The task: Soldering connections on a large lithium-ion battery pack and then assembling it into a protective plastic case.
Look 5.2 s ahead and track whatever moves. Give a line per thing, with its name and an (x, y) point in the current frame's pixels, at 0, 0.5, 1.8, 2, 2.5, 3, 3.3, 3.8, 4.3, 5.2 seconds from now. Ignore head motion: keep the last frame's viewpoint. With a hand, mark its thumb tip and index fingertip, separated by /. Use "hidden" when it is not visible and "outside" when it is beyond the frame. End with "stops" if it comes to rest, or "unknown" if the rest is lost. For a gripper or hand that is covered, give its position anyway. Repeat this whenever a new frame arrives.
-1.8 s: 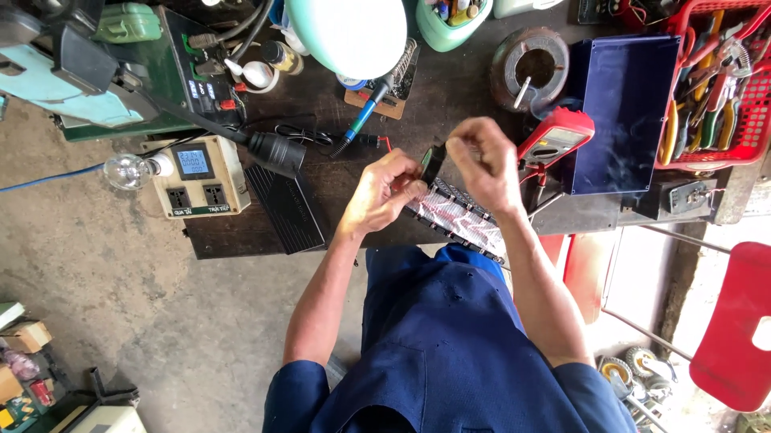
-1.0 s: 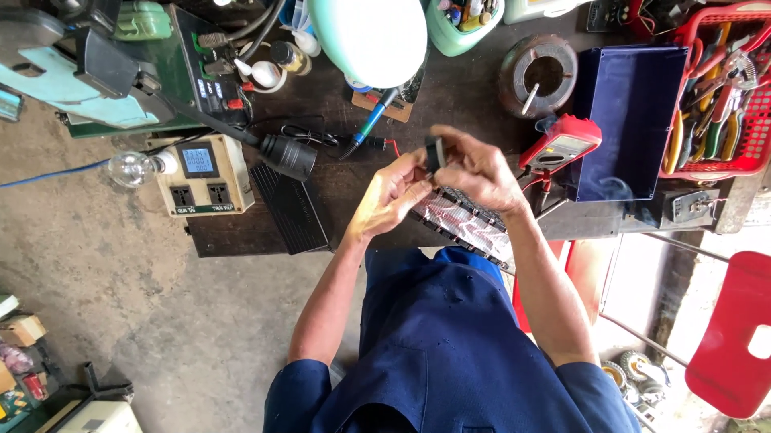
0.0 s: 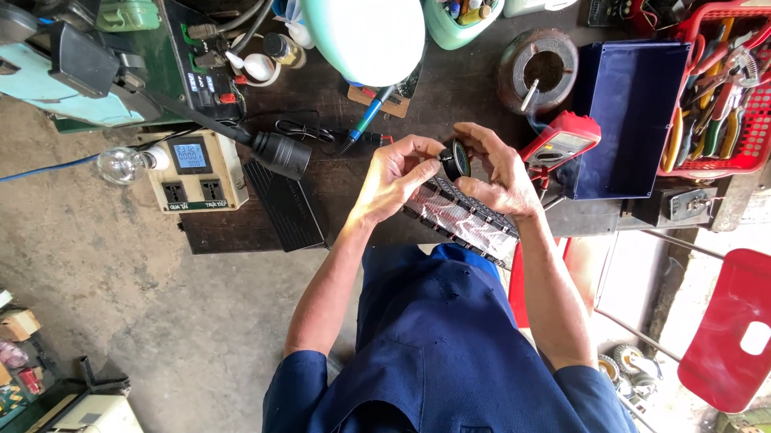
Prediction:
roll of black electrical tape: (455, 160) (456, 159) (437, 151) (436, 154) (452, 156) (466, 140) (465, 146) (469, 146) (460, 160) (483, 159)
left hand: (441, 162)/(446, 149) (433, 158)/(446, 156) (422, 143)/(427, 140) (427, 145)/(433, 141) (436, 158)/(442, 141) (438, 150)/(442, 133) (440, 156)/(441, 144) (441, 159)/(442, 153) (437, 165)/(438, 166) (454, 162)/(456, 157)
right hand: (454, 188)/(458, 126) (453, 180)/(451, 134) (455, 173)/(448, 165) (438, 187)/(453, 142) (451, 178)/(469, 155) (460, 168)/(468, 173) (463, 171)/(464, 174) (469, 173)/(469, 177) (467, 186)/(473, 177) (459, 175)/(474, 147)

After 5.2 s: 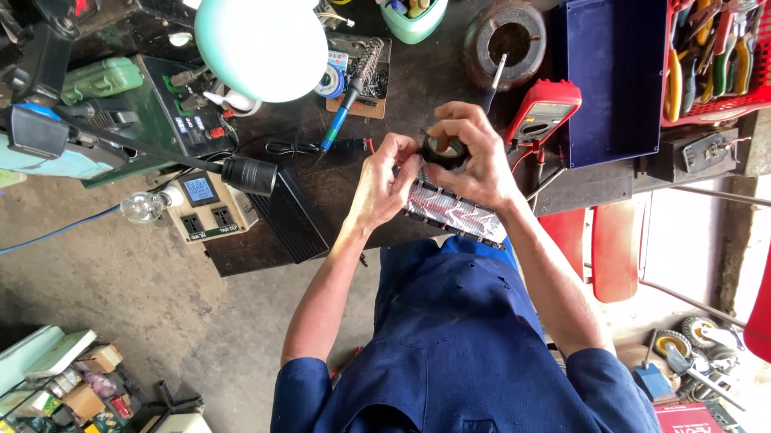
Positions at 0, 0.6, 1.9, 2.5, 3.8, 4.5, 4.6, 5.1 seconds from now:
roll of black electrical tape: (445, 148) (445, 159) (411, 143) (398, 123) (394, 138) (421, 119) (426, 116) (453, 97)
left hand: (418, 156)/(421, 150) (404, 155)/(411, 146) (392, 136)/(399, 139) (387, 131)/(388, 132) (386, 125)/(393, 127) (421, 159)/(427, 167) (396, 159)/(397, 172) (396, 138)/(409, 138)
right hand: (424, 167)/(432, 137) (425, 188)/(437, 148) (395, 172)/(414, 138) (398, 139)/(398, 114) (393, 150)/(405, 124) (445, 91)/(449, 89) (459, 79)/(462, 52) (436, 92)/(437, 88)

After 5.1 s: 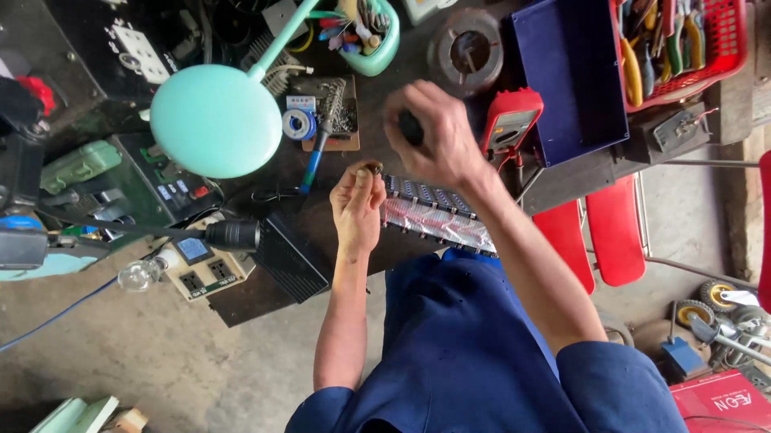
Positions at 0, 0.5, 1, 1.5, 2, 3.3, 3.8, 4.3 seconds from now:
roll of black electrical tape: (411, 126) (427, 162) (435, 156) (438, 170) (440, 188) hidden hidden hidden
left hand: (365, 171)/(379, 169) (388, 180)/(376, 167) (397, 173)/(380, 165) (404, 179)/(389, 178) (403, 179)/(387, 178) (363, 231)/(352, 218) (371, 221)/(371, 200) (483, 136)/(484, 123)
right hand: (393, 125)/(394, 121) (403, 160)/(397, 152) (408, 172)/(403, 164) (406, 175)/(410, 176) (409, 185)/(411, 182) outside unknown

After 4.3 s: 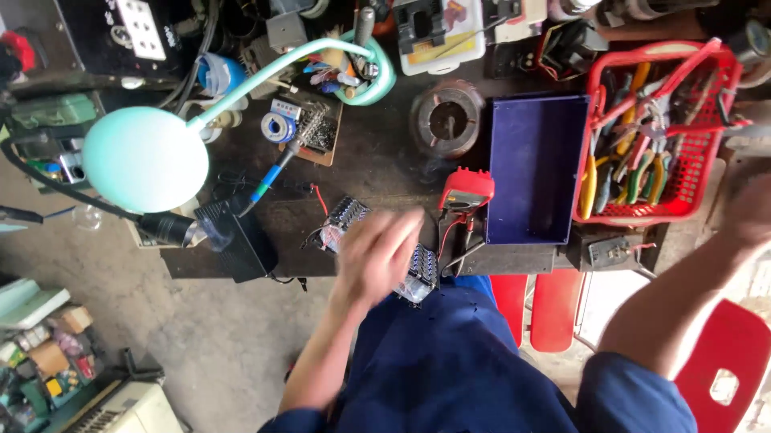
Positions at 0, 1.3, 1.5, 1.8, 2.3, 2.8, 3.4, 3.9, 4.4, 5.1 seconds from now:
left hand: (406, 220)/(411, 209) (444, 111)/(443, 120) (443, 113)/(441, 120) (445, 114)/(450, 114) (452, 160)/(454, 157) outside outside outside outside outside

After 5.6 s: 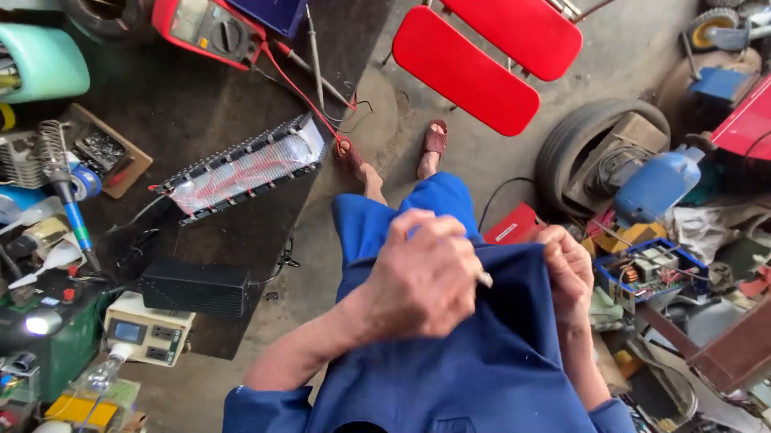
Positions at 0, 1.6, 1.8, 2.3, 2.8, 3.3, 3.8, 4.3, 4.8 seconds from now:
lithium-ion battery pack: (245, 171) (245, 171) (245, 171) (242, 168) (248, 169) (277, 184) (305, 194) (319, 203) (316, 201)
bundled black power cord: hidden (110, 260) (110, 260) (140, 243) (118, 238) (127, 258) stops
right hand: (548, 247)/(538, 258) (286, 190)/(255, 139) (290, 189)/(247, 144) (274, 185)/(228, 153) (279, 184)/(231, 155) (284, 230)/(272, 211) (364, 168)/(368, 165) (358, 159)/(370, 170) outside/(349, 15)

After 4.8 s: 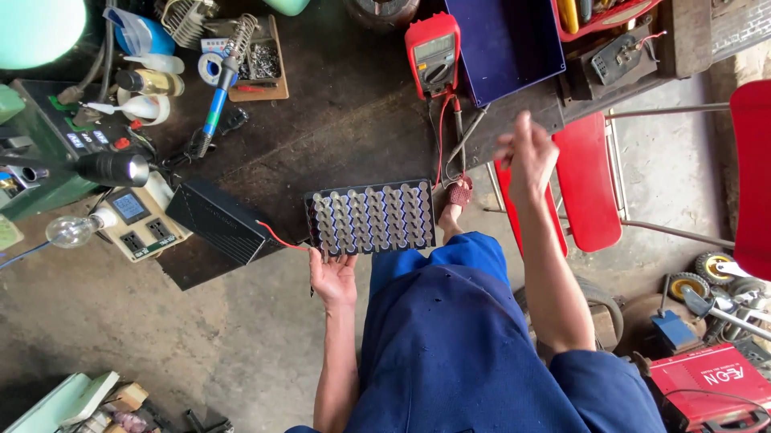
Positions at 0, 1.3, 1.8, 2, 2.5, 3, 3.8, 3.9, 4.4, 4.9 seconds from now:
lithium-ion battery pack: (370, 218) (362, 232) (339, 256) (335, 251) (338, 244) (334, 240) (341, 226) (342, 226) (341, 215) (351, 194)
blue plastic case half: (510, 43) (458, 159) (347, 146) stops
left hand: (310, 248)/(320, 238) (310, 263)/(314, 271) (307, 269)/(289, 283) (298, 255)/(281, 270) (286, 216)/(279, 235) (255, 207)/(277, 205) (263, 206)/(270, 180) (266, 203)/(271, 178) (260, 178)/(273, 169) (275, 131)/(289, 128)
right hand: (521, 116)/(512, 126) (523, 201)/(533, 183) (406, 172)/(412, 158) (415, 193)/(431, 174) (372, 280)/(384, 235) (378, 274)/(389, 228) (384, 259)/(401, 215) (385, 261)/(401, 217) (375, 254)/(394, 213) (396, 219)/(408, 210)

